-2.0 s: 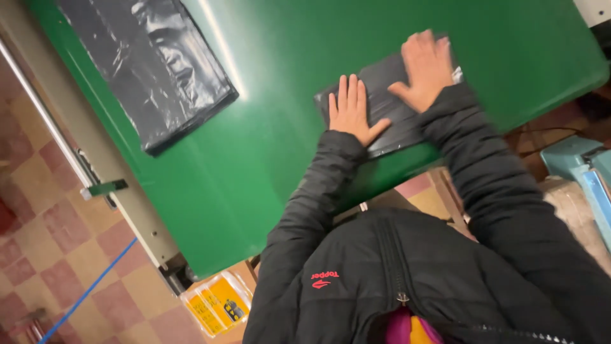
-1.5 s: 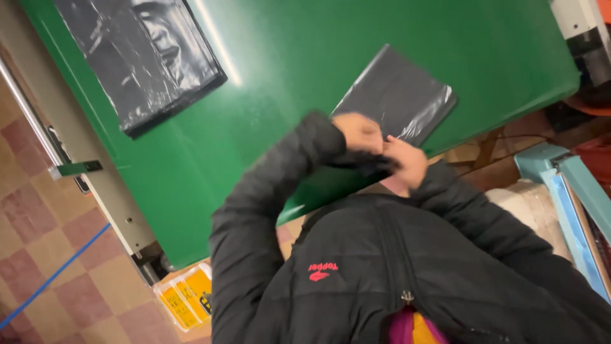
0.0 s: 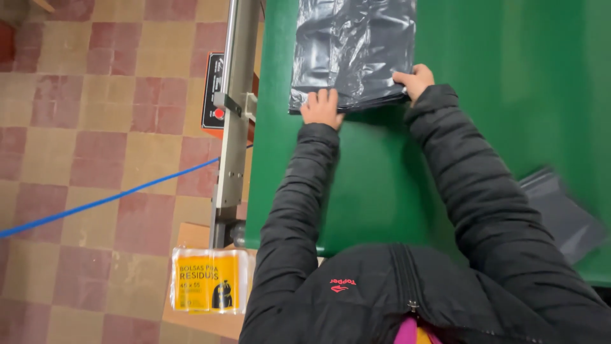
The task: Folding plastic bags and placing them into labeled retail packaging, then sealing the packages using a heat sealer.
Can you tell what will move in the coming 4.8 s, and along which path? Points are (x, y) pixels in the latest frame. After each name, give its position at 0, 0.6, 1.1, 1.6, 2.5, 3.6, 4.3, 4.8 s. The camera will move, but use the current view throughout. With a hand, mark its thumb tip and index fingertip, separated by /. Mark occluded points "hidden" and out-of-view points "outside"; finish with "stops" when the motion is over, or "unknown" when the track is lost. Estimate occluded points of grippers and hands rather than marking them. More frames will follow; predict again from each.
black plastic bag bundle: (355, 48) (423, 140) (405, 112) (394, 128) (425, 160) (448, 188) (418, 211) (419, 215)
yellow printed retail package: hidden hidden hidden hidden hidden hidden (235, 313) (222, 281)
left hand: (344, 115)/(334, 93) (357, 163)/(358, 156) (346, 132)/(340, 129) (328, 130)/(322, 132) (389, 163)/(389, 136) (379, 154)/(381, 171) (370, 242)/(364, 236) (260, 275)/(255, 276)
right hand: (395, 74)/(401, 71) (453, 144)/(415, 160) (453, 111)/(462, 107) unknown

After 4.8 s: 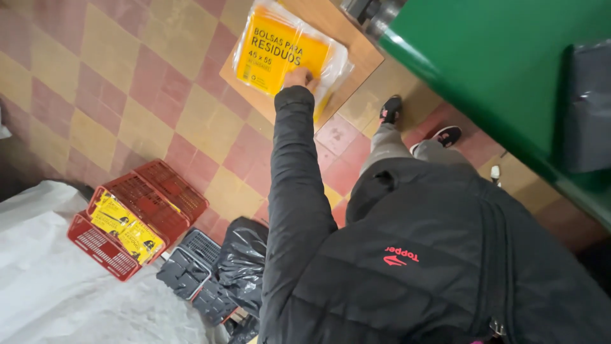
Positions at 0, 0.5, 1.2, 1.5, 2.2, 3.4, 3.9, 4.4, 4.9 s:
black plastic bag bundle: outside (610, 110) outside (579, 138) (595, 135) hidden hidden hidden hidden
yellow printed retail package: (286, 55) (278, 40) outside outside outside outside outside (593, 57) (593, 57)
yellow printed retail package: hidden (292, 58) (292, 58) (292, 58) (292, 58) (292, 58) (284, 50) (278, 46) outside
left hand: (317, 81)/(311, 79) (273, 42)/(275, 41) outside outside outside outside (320, 78)/(309, 67) (318, 60)/(315, 59) outside

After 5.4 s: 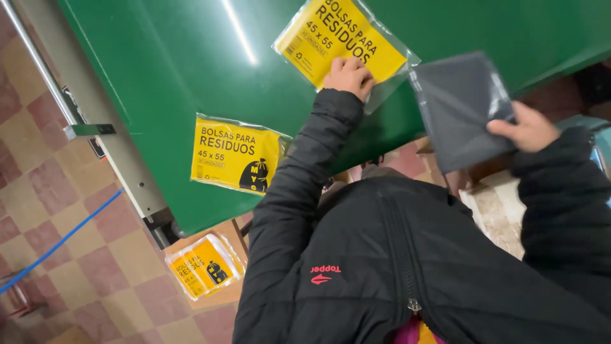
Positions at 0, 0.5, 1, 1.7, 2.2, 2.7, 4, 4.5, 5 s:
black plastic bag bundle: (462, 110) (390, 124) (387, 130) hidden hidden hidden hidden hidden hidden
yellow printed retail package: (239, 155) (239, 155) (239, 155) (239, 155) (239, 155) (239, 155) (412, 264) (512, 269) (533, 269)
yellow printed retail package: (342, 43) (344, 45) (338, 53) (360, 102) (196, 121) (230, 152) (399, 261) (515, 254) (492, 212)
left hand: (373, 81)/(368, 79) (388, 80)/(384, 61) (382, 89)/(377, 76) (340, 159)/(337, 155) (204, 188)/(192, 188) (233, 151)/(205, 139) (377, 233)/(383, 215) (529, 241)/(531, 235) (525, 178)/(517, 176)
right hand: (490, 122)/(487, 105) (408, 132)/(407, 107) (393, 113)/(399, 96) (414, 127)/(416, 131) (247, 71)/(258, 85) (285, 123)/(289, 124) (382, 320)/(374, 314) (559, 272)/(552, 262) (570, 279)/(569, 280)

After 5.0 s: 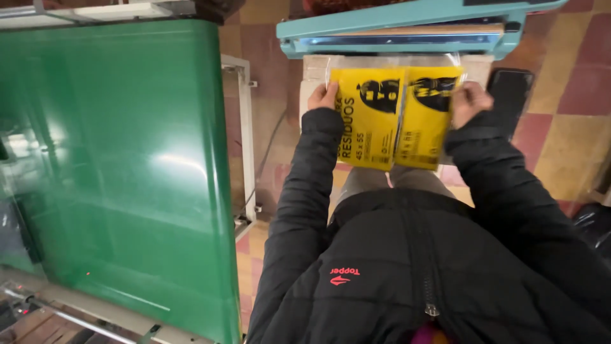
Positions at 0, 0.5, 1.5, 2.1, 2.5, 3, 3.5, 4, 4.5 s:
yellow printed retail package: (428, 115) (437, 96) (429, 93) (429, 70) (427, 69) (429, 82) (425, 86) stops
yellow printed retail package: (365, 115) (356, 92) (351, 92) (348, 74) (347, 76) (344, 80) stops
light blue heat sealer arm: (415, 14) (415, 14) (415, 14) (415, 14) (415, 14) (409, 7) (399, 24) (390, 24) (382, 25)
left hand: (334, 82)/(336, 83) (325, 50)/(320, 49) (317, 49)/(315, 49) (378, 82)/(374, 46) (381, 87)/(378, 47) (440, 101)/(446, 53) (438, 93)/(443, 51) (440, 91)/(444, 51) (415, 134)/(427, 114)
right hand: (456, 87)/(458, 87) (475, 55)/(480, 54) (480, 43)/(480, 46) (385, 92)/(398, 48) (384, 89)/(400, 46) outside (451, 10)/(452, 7) (449, 8)/(452, 6) (445, 14)/(450, 8)

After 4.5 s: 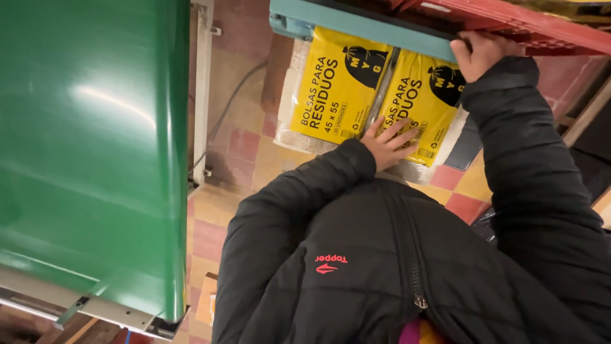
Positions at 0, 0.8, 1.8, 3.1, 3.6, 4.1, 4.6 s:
yellow printed retail package: (418, 110) (417, 108) (417, 108) (429, 151) outside outside hidden
yellow printed retail package: (341, 84) (347, 87) (344, 82) (326, 88) outside hidden hidden
light blue heat sealer arm: (391, 33) (409, 36) (411, 26) (428, 13) stops
black plastic bag bundle: hidden hidden (55, 108) (55, 108) (55, 108) (55, 108) (88, 96)
left hand: (398, 156)/(415, 143) (320, 122)/(309, 104) (343, 98)/(304, 75) (306, 118)/(301, 92) outside outside (203, 133)/(158, 121)
right hand: (458, 44)/(463, 37) (462, 47)/(464, 37) (457, 46)/(460, 37) (437, 162)/(441, 138) (467, 0)/outside outside unknown

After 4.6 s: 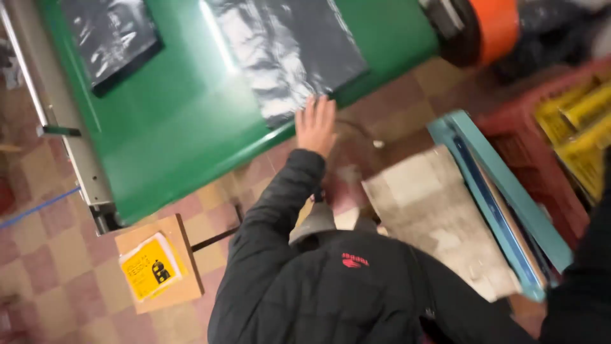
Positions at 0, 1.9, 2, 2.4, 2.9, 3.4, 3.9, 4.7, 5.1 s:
black plastic bag bundle: (286, 48) (277, 39) (259, 31) (252, 39) (260, 56) (279, 73) (266, 72) (232, 68) (232, 68)
black plastic bag bundle: (110, 38) (110, 38) (110, 38) (110, 38) (110, 38) (110, 38) (110, 38) (108, 52) (116, 94)
left hand: (338, 135)/(334, 103) (232, 57)/(230, 59) (230, 58)/(227, 59) (215, 67)/(211, 65) (260, 92)/(240, 59) (261, 78)/(273, 97) (253, 71)/(246, 72) (124, 106)/(105, 98) (132, 162)/(130, 157)

